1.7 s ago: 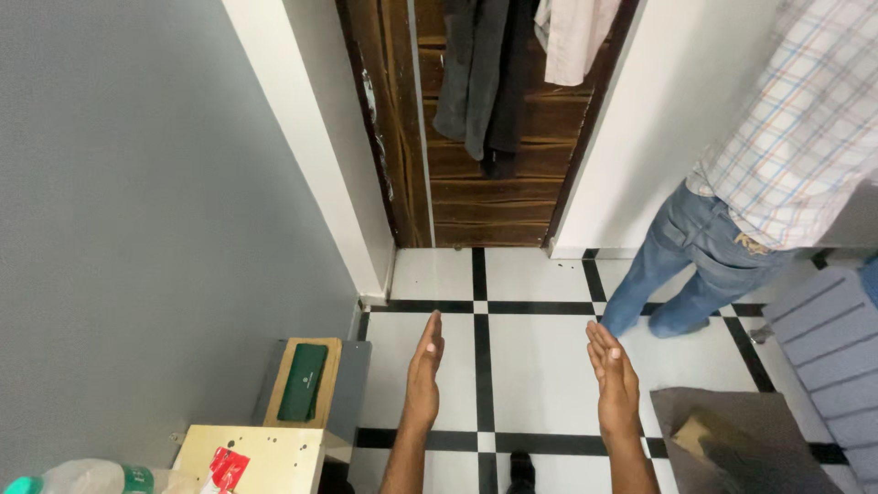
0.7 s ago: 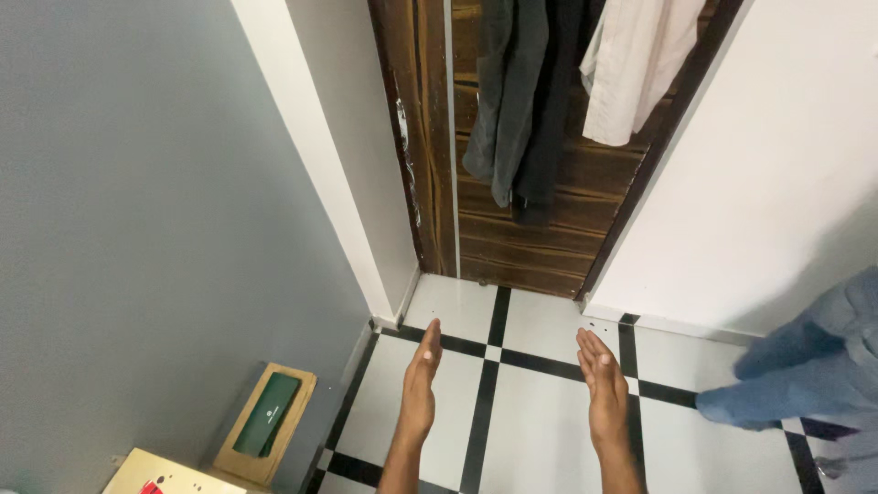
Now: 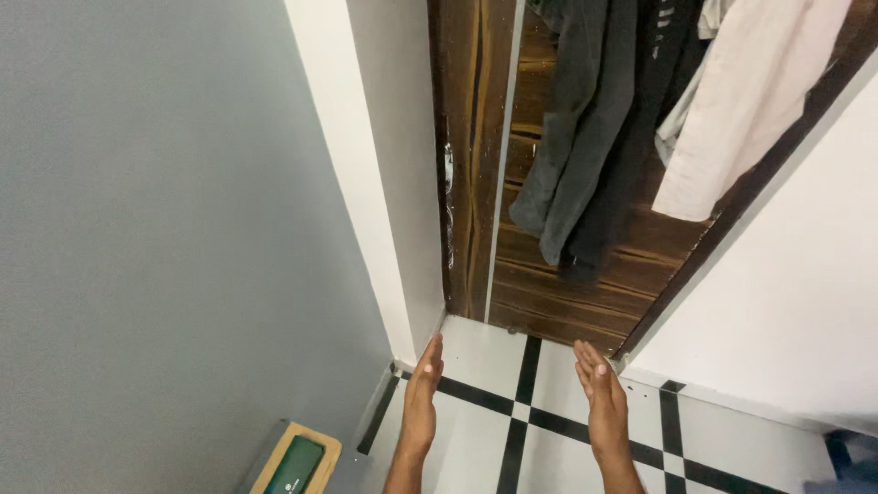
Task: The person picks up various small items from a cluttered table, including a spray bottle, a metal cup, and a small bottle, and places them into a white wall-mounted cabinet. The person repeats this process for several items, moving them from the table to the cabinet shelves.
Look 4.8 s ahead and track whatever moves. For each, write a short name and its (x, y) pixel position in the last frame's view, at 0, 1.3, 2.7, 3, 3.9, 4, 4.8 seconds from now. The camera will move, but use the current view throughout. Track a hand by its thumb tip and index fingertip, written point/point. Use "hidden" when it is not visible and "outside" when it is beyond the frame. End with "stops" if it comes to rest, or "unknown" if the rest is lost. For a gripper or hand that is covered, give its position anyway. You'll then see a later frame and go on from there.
left hand: (426, 360)/(435, 337) (333, 354)/(339, 338) (216, 454)/(211, 434) outside/(179, 484) outside outside outside
right hand: (604, 362)/(588, 345) (475, 296)/(463, 293) (346, 308)/(333, 310) (315, 329)/(302, 332) (229, 409)/(218, 415) (232, 410)/(222, 415) (247, 405)/(236, 410)

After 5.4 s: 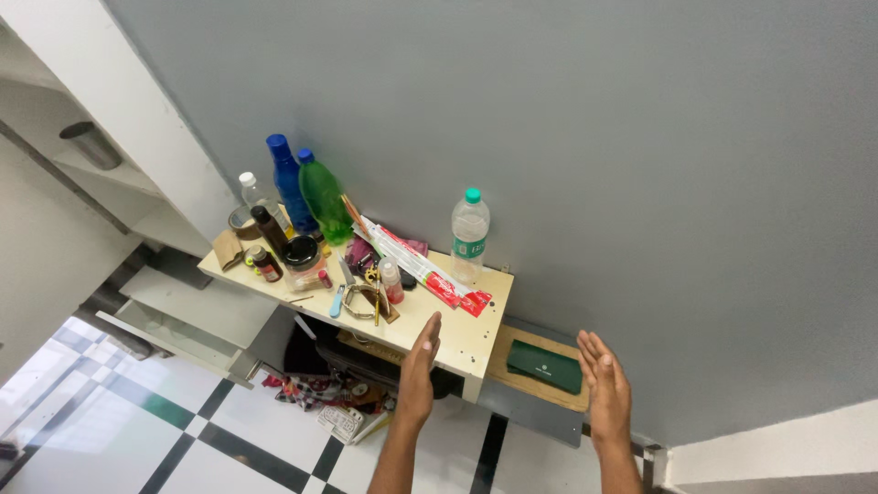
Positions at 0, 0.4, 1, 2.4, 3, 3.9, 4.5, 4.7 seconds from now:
small clear spray bottle with pink liquid: (391, 280) (391, 280) (391, 280) (391, 280) (391, 280) (392, 293) (406, 301) (405, 300)
left hand: (425, 339)/(435, 314) (428, 351)/(436, 325) (421, 349)/(429, 323) (282, 322)/(297, 298) (281, 321)/(293, 301) (291, 331)/(294, 315) (298, 337)/(302, 322) (302, 337)/(307, 322)
right hand: (609, 351)/(593, 336) (613, 356)/(594, 339) (604, 343)/(587, 328) (446, 275)/(446, 269) (423, 279)/(424, 270) (391, 306)/(397, 279) (397, 315)/(401, 292) (397, 313)/(401, 294)

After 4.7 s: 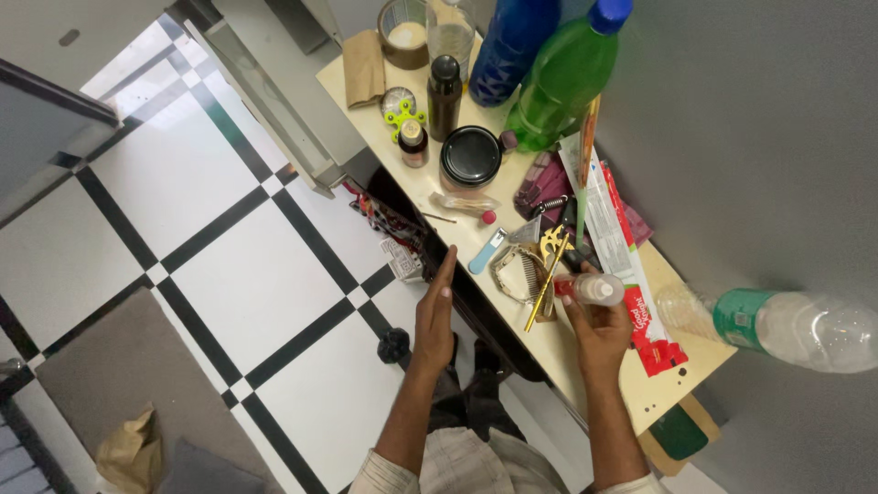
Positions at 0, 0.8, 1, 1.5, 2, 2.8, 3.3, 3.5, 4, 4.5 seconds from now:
small clear spray bottle with pink liquid: (589, 288) (623, 276) (637, 268) (639, 258) (610, 248) (416, 273) (323, 234) (270, 210) (173, 191) (88, 123)
left hand: (444, 285)/(450, 252) (437, 291)/(444, 243) (440, 282)/(447, 232) (433, 283)/(440, 229) (369, 331)/(371, 269) outside/(184, 436) (81, 452)/(80, 384) outside/(7, 350) outside outside
right hand: (567, 299)/(586, 277) (597, 290)/(618, 261) (612, 283)/(631, 253) (619, 276)/(633, 246) (591, 269)/(601, 238) (414, 307)/(407, 272) (321, 267)/(312, 233) (266, 242)/(257, 203) (172, 220)/(160, 185) (85, 146)/(74, 118)

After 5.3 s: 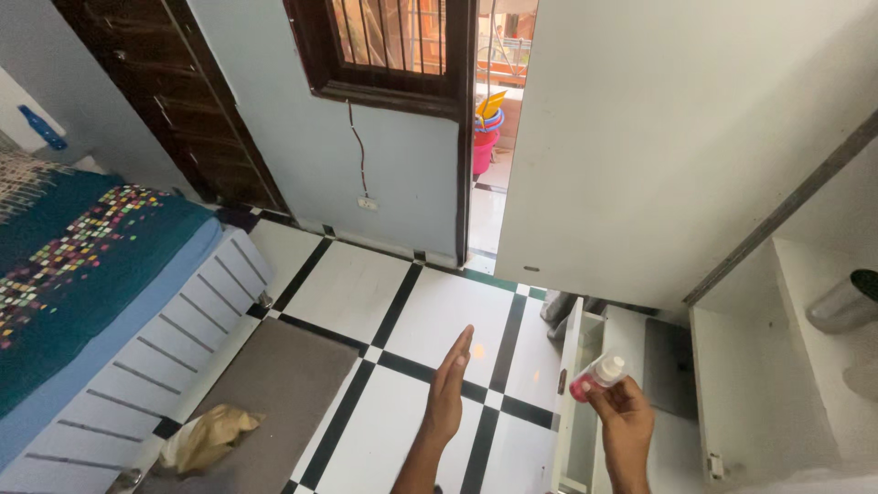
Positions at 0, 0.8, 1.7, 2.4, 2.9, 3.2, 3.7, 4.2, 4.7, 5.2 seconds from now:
small clear spray bottle with pink liquid: (597, 377) (574, 297) (626, 272) (765, 337) (796, 344) (777, 292) (766, 263) (775, 254) (781, 247) (781, 247)
left hand: (461, 354)/(468, 327) (460, 251)/(470, 240) (525, 217)/(537, 215) (677, 231)/(692, 239) (727, 231)/(750, 243) (727, 202)/(748, 215) (719, 192)/(736, 208) (718, 191)/(738, 206) (718, 191)/(739, 205) (732, 195)/(751, 212)
right hand: (588, 387)/(590, 373) (558, 301)/(568, 290) (611, 270)/(623, 260) (747, 321)/(771, 321) (774, 323)/(799, 329) (756, 274)/(781, 277) (749, 246)/(761, 248) (759, 238)/(768, 245) (763, 226)/(800, 230) (755, 234)/(780, 236)

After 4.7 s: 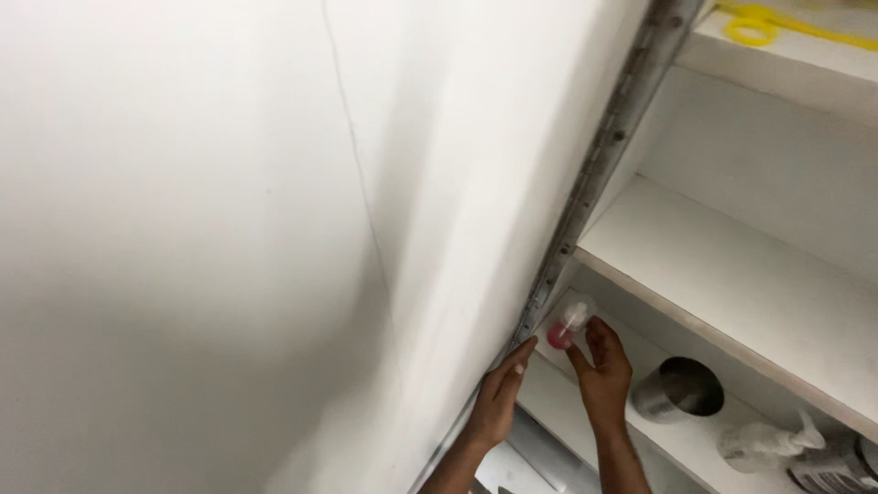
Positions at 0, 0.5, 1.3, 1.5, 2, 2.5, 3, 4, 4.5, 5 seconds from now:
left hand: (518, 362)/(532, 339) (540, 362)/(549, 339) outside outside outside outside outside outside unknown
right hand: (569, 341)/(592, 315) (595, 379)/(605, 354) outside outside outside outside outside unknown

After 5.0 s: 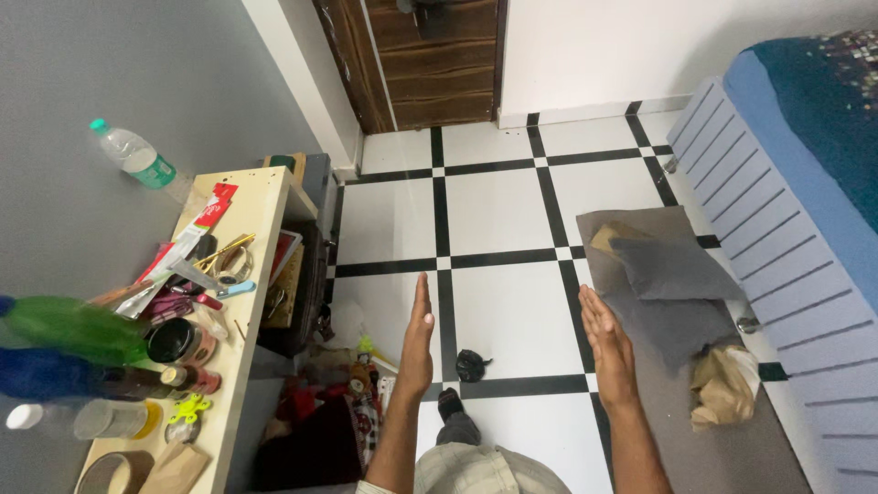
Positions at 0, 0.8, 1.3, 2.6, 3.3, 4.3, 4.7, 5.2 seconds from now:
left hand: (428, 313)/(420, 279) (390, 231)/(398, 209) (351, 208)/(356, 190) (344, 174)/(326, 167) (256, 183)/(242, 180) (170, 267)/(146, 283) (175, 264)/(149, 293) (188, 280)/(161, 311)
right hand: (608, 320)/(590, 292) (533, 221)/(523, 203) (489, 181)/(478, 164) (435, 106)/(416, 108) (343, 100)/(322, 105) (199, 186)/(181, 209) (172, 207)/(155, 229) (182, 248)/(146, 255)

